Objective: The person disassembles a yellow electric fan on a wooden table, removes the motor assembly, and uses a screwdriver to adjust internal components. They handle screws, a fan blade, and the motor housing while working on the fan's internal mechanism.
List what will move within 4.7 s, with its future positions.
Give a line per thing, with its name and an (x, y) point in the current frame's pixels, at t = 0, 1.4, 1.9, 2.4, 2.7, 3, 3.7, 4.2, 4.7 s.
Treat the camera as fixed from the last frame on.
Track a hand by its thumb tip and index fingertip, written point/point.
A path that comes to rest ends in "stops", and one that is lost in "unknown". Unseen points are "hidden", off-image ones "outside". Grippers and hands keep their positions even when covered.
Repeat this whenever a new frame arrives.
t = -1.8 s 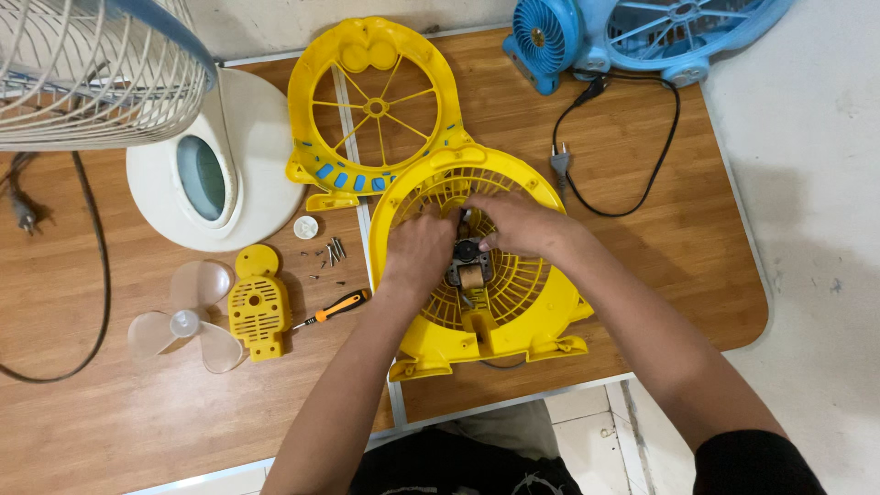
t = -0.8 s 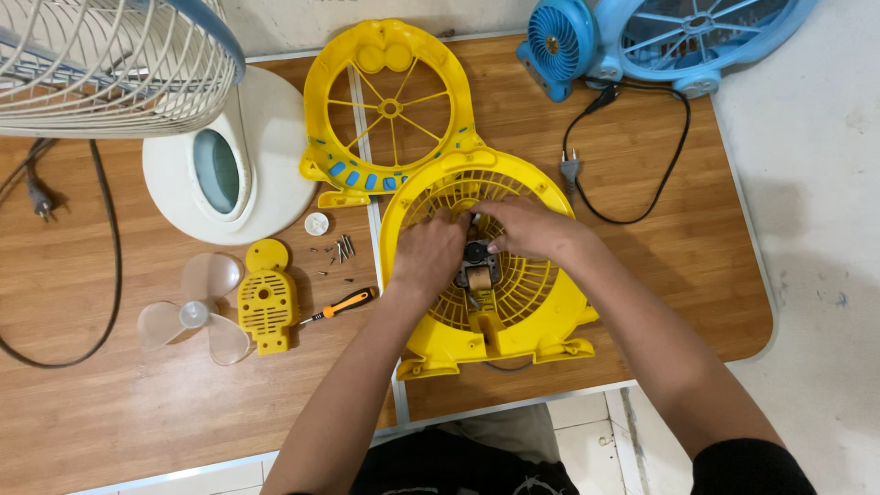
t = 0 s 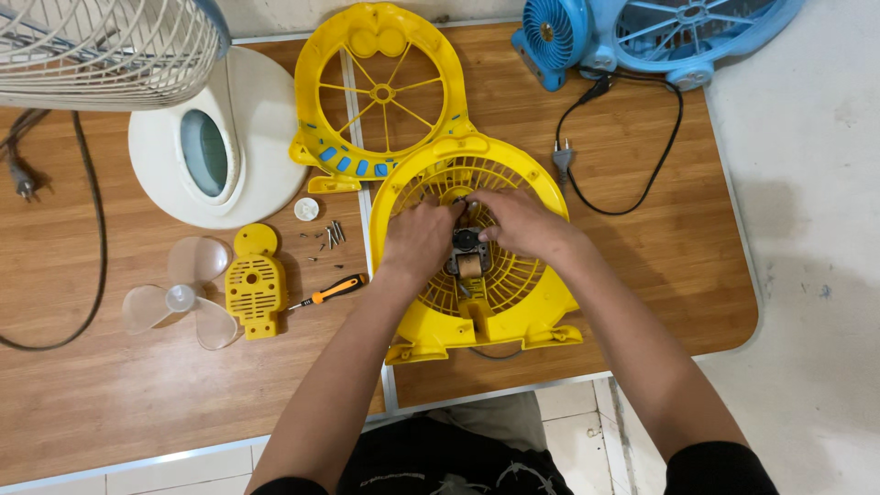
left hand: (444, 225)/(461, 207) (441, 230)/(451, 220) (440, 229)/(457, 204) (442, 226)/(453, 205) (441, 226)/(453, 204) (443, 242)/(458, 222) (440, 245)/(447, 245) (457, 252)/(466, 227) (358, 275)/(357, 252)
right hand: (480, 240)/(470, 199) (483, 237)/(468, 194) (481, 242)/(469, 196) (480, 242)/(466, 198) (479, 239)/(468, 198) (483, 239)/(477, 201) (486, 246)/(485, 241) (483, 252)/(477, 223) (385, 271)/(374, 247)

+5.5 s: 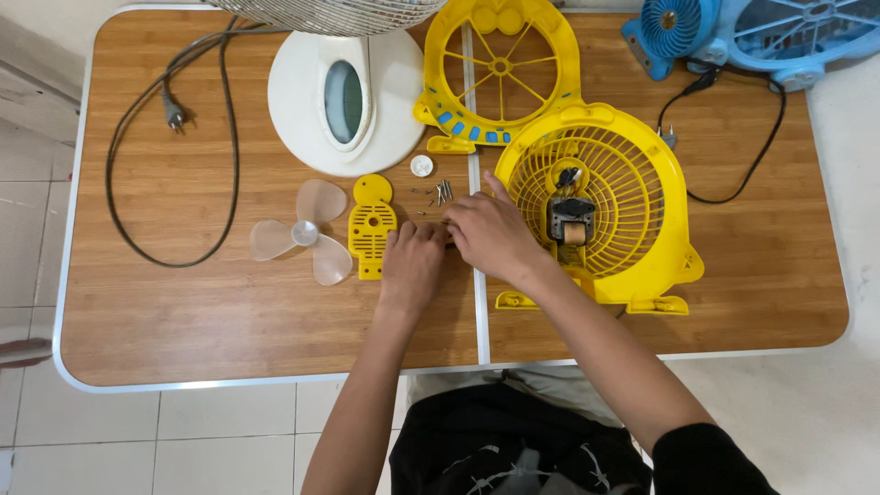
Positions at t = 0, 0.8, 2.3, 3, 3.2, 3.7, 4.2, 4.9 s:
orange and black screwdriver: hidden (429, 191) (530, 177) (540, 164) (535, 163) (533, 172) (538, 176) (551, 182)
left hand: (431, 254)/(439, 236) (440, 203)/(426, 188) (536, 188)/(526, 172) (546, 178)/(533, 133) (542, 177)/(527, 138) (538, 183)/(518, 147) (542, 183)/(527, 149) (555, 195)/(553, 161)
right hand: (454, 226)/(451, 221) (456, 186)/(452, 176) (537, 175)/(537, 166) (558, 207)/(561, 199) (555, 209)/(557, 201) (554, 213)/(557, 202) stops

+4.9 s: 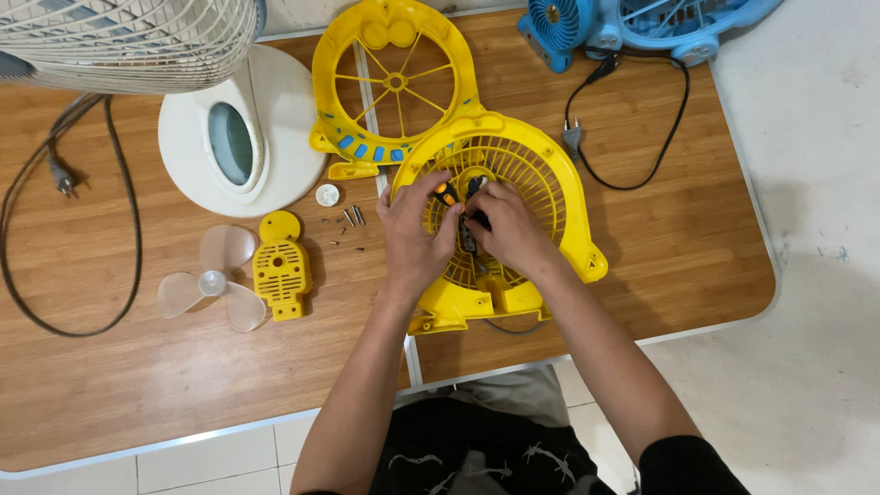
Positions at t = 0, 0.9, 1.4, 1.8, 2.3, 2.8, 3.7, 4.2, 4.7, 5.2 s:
orange and black screwdriver: (448, 197) (475, 204) (477, 206) (476, 199) (472, 197) (473, 196) (476, 196) (469, 192) stops
fan motor with copper coil: (473, 238) (482, 236) (483, 240) (492, 237) (488, 237) (485, 238) (488, 237) (488, 235) stops
left hand: (458, 208)/(446, 176) (474, 215)/(484, 187) (490, 211)/(491, 189) (481, 205)/(469, 192) (482, 202)/(479, 185) (483, 201)/(478, 187) (475, 203)/(482, 182) (473, 196)/(475, 183) (478, 194)/(467, 186) (466, 191)/(471, 178)
right hand: (470, 226)/(470, 212) (477, 224)/(469, 200) (479, 220)/(475, 198) (479, 213)/(468, 195) (472, 215)/(467, 195) (471, 217)/(467, 198) (473, 215)/(469, 193) (475, 211)/(463, 196) (471, 211)/(473, 196) (509, 222)/(491, 206)

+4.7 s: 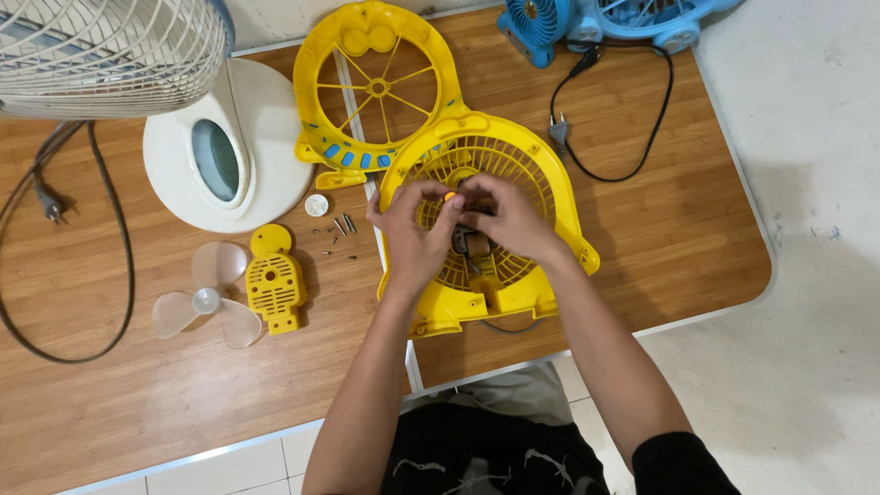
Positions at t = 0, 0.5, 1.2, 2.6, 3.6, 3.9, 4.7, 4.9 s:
left hand: (461, 198)/(449, 191) (448, 196)/(453, 183) (452, 200)/(454, 189) (462, 217)/(455, 195) (461, 212)/(454, 195) stops
right hand: (457, 215)/(458, 200) (496, 224)/(478, 208) (481, 232)/(471, 220) (477, 253)/(468, 215) (472, 223)/(462, 209) stops

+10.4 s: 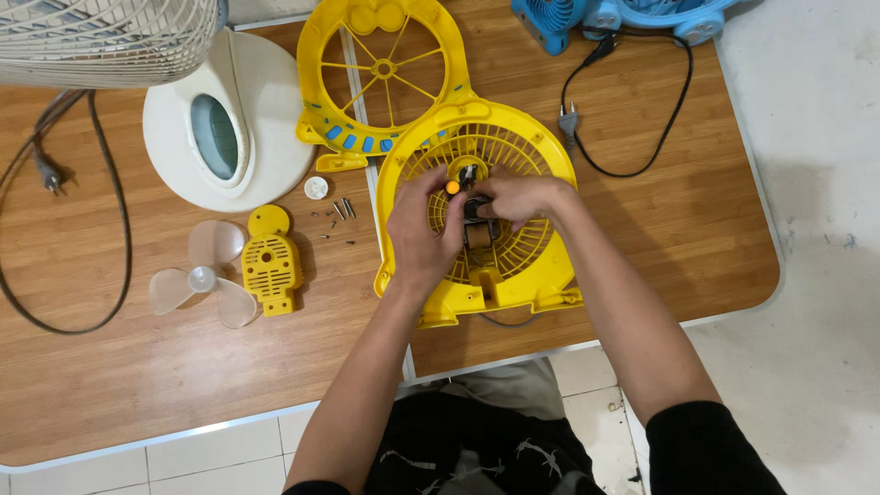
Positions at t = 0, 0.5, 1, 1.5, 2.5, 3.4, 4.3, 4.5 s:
left hand: (461, 196)/(442, 170) (471, 197)/(454, 180) (461, 195)/(450, 184) (468, 191)/(451, 173) (474, 194)/(453, 190) stops
right hand: (476, 213)/(467, 195) (476, 213)/(471, 188) (462, 205)/(451, 196) (458, 202)/(453, 188) (460, 206)/(449, 195) (456, 209)/(446, 196) (462, 205)/(453, 201) (461, 203)/(455, 196)

